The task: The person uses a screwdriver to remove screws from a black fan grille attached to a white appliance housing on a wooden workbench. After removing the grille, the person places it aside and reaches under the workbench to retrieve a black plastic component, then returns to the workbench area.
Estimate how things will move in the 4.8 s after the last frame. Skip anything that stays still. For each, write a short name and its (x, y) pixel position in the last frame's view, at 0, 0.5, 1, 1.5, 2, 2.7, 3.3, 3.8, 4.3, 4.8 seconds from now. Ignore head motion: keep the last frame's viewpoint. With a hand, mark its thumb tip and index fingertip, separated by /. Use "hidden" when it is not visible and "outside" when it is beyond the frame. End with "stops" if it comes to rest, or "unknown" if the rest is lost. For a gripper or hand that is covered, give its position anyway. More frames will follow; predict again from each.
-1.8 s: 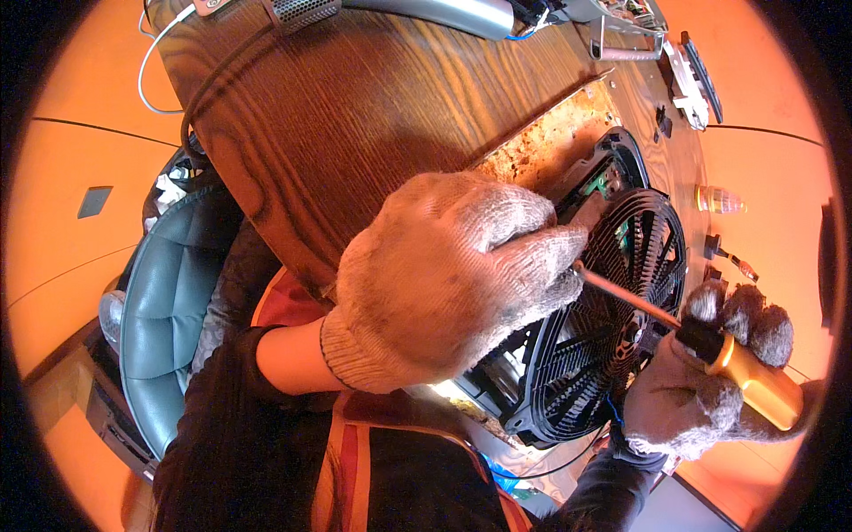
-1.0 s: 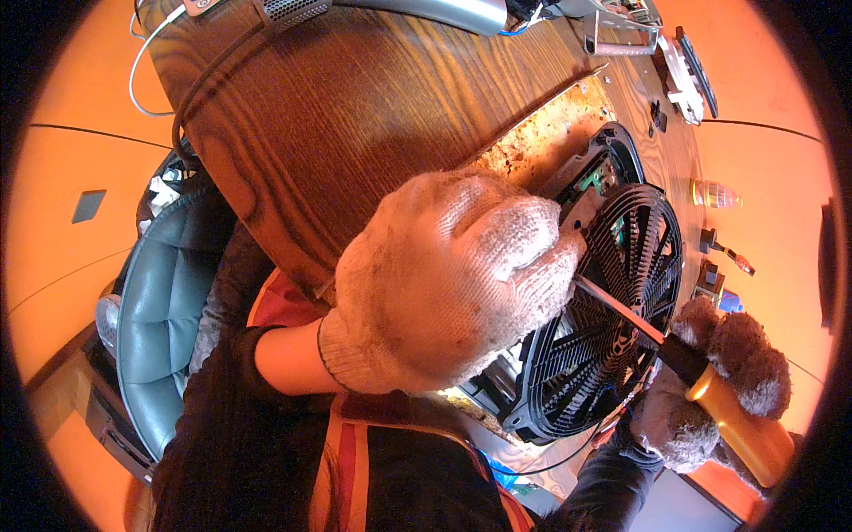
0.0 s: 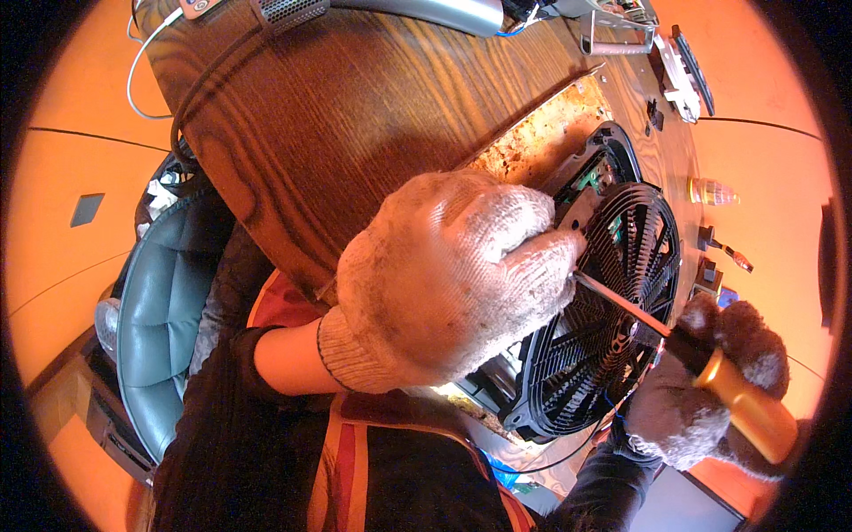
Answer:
orange-handled screwdriver: (707, 366) (724, 311) (717, 286) (720, 285) (724, 261) (720, 270) (721, 259) (721, 250) (715, 241) (715, 246)
left hand: (524, 300)/(557, 246) (534, 280)/(547, 210) (539, 280)/(552, 213) (540, 280)/(552, 216) (539, 284)/(549, 216) (543, 265)/(539, 206) (534, 275)/(536, 208) (529, 274)/(534, 208) (540, 269)/(536, 212) (535, 267)/(526, 217)
right hand: (728, 387)/(764, 308) (725, 348)/(754, 260) (723, 339)/(758, 240) (721, 324)/(780, 262) (721, 279)/(765, 199) (754, 301)/(785, 230) (747, 290)/(794, 218) (742, 281)/(799, 213) (743, 273)/(811, 207) unknown

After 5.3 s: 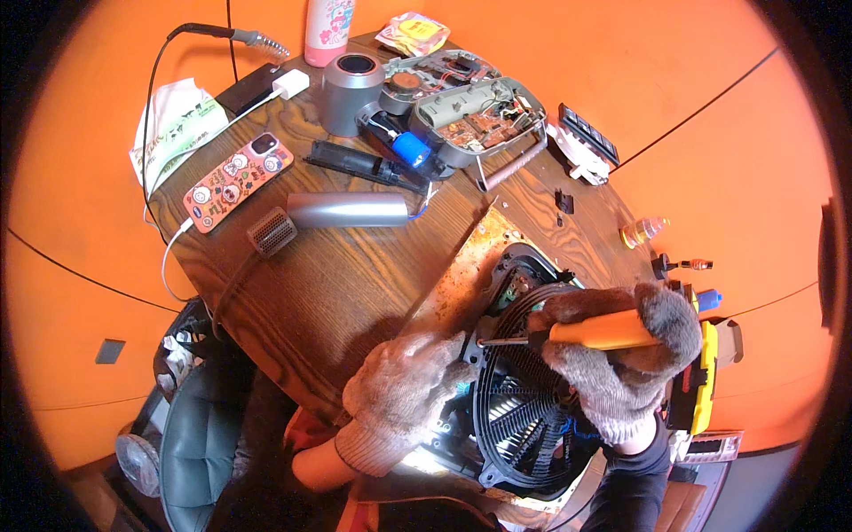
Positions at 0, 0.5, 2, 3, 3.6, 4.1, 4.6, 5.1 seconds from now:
orange-handled screwdriver: (552, 338) (525, 361) (533, 347) (557, 320) (557, 328) (564, 316) (544, 316) (552, 355)
left hand: (472, 377)/(461, 341) (471, 371)/(454, 343) (472, 368)/(458, 343) (474, 365)/(464, 334) (473, 369)/(464, 331) (470, 369)/(460, 334) (468, 351)/(457, 331) (473, 359)/(457, 342)
right hand: (545, 374)/(626, 278) (511, 398)/(526, 322) (513, 400)/(592, 269) (567, 339)/(674, 212) (559, 352)/(682, 205) (627, 301)/(637, 230) (589, 328)/(589, 250) (569, 353)/(582, 322)

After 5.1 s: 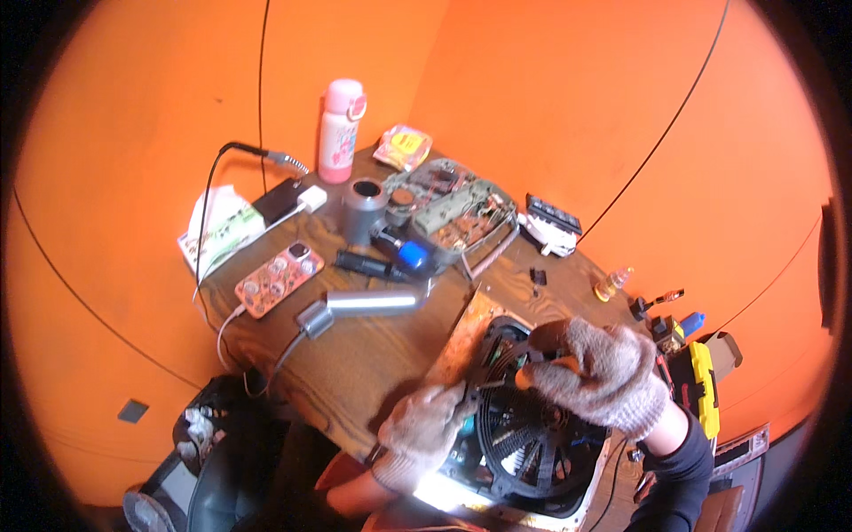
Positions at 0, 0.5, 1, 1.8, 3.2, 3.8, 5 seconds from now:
orange-handled screwdriver: (524, 379) (520, 377) (514, 377) (519, 368) (511, 360) (512, 360) (539, 349)
right hand: (536, 376)/(541, 354) (541, 401)/(552, 370) (536, 396)/(537, 372) (542, 375)/(542, 327) (513, 382)/(544, 290) (522, 377)/(589, 273) (574, 328)/(578, 288)

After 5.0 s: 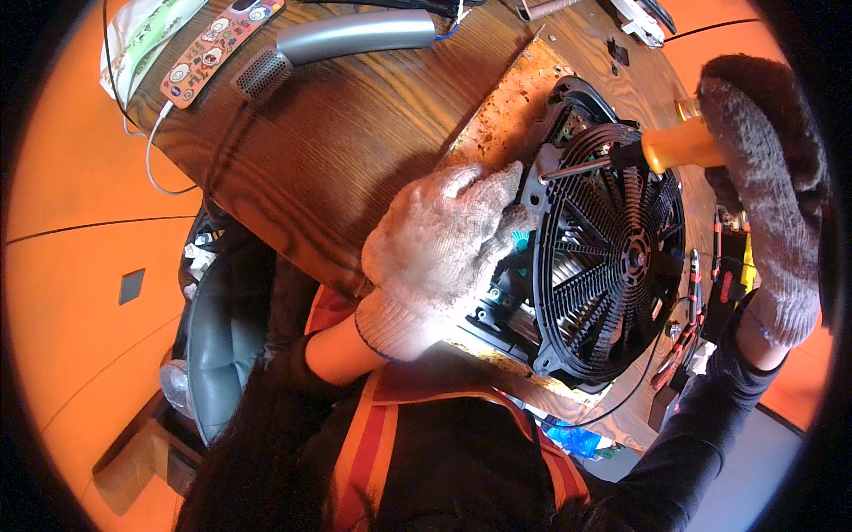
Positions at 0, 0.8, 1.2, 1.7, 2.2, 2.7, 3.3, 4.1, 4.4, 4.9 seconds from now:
orange-handled screwdriver: (647, 152) (640, 148) (652, 180) (640, 128) (641, 130) (636, 121) (643, 151) (655, 177) (659, 189) (669, 185)
small silver screw: (545, 177) (542, 175) (545, 177) (542, 161) (542, 158) (541, 164) (540, 167) (542, 172) stops
left hand: (514, 221)/(508, 178) (517, 197)/(504, 163) (515, 195)/(502, 168) (511, 196)/(505, 170) (508, 200)/(506, 174) (507, 205)/(508, 173) (498, 203)/(505, 178) (498, 188)/(505, 169) (498, 197)/(505, 164) (504, 197)/(498, 164)
right hand: (717, 147)/(721, 89) (727, 152)/(818, 268) (666, 139)/(697, 67) (722, 121)/(734, 67) (763, 118)/(763, 77) (709, 100)/(705, 56) (735, 112)/(731, 71) (673, 159)/(671, 123) (689, 195)/(667, 144) (745, 223)/(706, 152)

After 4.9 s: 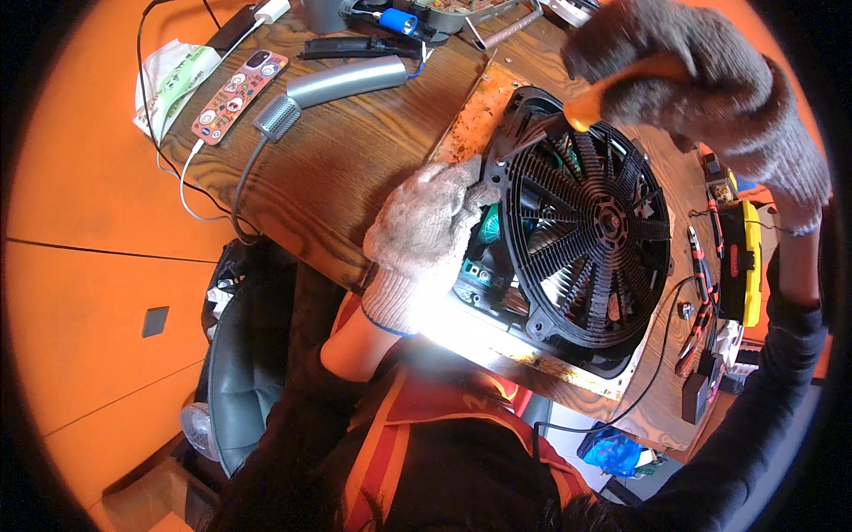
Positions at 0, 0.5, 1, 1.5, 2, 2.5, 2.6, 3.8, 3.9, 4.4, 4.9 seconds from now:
orange-handled screwdriver: (570, 116) (562, 109) (559, 112) (563, 119) (539, 112) (560, 108) (603, 66) (615, 113) (617, 126) (662, 172) (656, 159)
small silver screw: (501, 160) (499, 163) hidden hidden hidden hidden hidden (504, 162) (504, 162) (532, 178) (509, 172)
left hand: (482, 195)/(474, 172) (480, 188)/(475, 171) (510, 151)/(535, 133) (485, 140)/(531, 137) (468, 130)/(493, 126) (464, 152)/(478, 145) (474, 150)/(495, 138) (476, 208)/(467, 149) (481, 210)/(473, 156) (509, 234)/(497, 188) (495, 229)/(484, 185)
right hand: (651, 119)/(586, 79) (569, 56)/(586, 131) (595, 76)/(557, 24) (578, 98)/(568, 12) (572, 45)/outside (643, 48)/outside (688, 42)/outside (692, 103)/(691, 81) (681, 104)/(682, 73) (724, 142)/(734, 103) (698, 140)/(708, 85)

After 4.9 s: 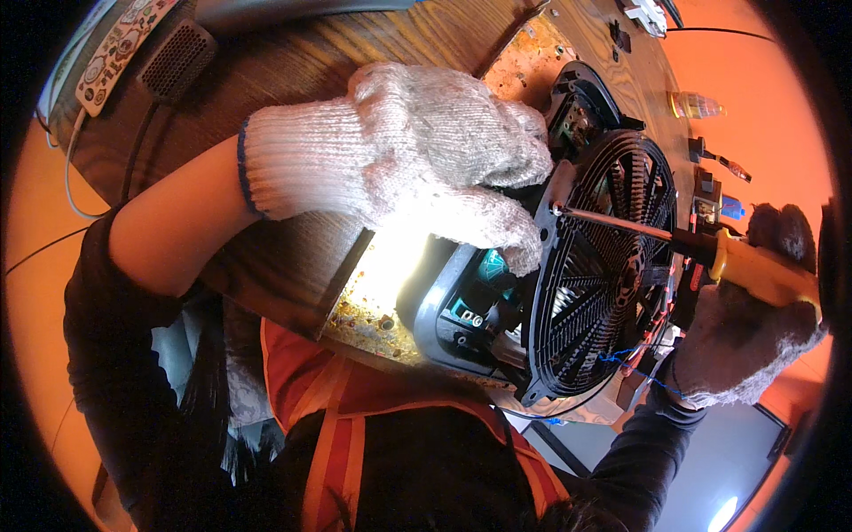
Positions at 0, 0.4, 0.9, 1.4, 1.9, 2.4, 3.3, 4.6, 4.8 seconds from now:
orange-handled screwdriver: (719, 254) (721, 243) (716, 204) (714, 222) (713, 221) (714, 202) (721, 222) (703, 227) (706, 228)
left hand: (504, 265)/(492, 183) (518, 240)/(496, 203) (513, 251)/(495, 188) (518, 234)/(512, 185) (540, 216)/(510, 196) (521, 241)/(488, 193) (519, 265)/(482, 176) (518, 254)/(502, 174) (523, 255)/(501, 179)

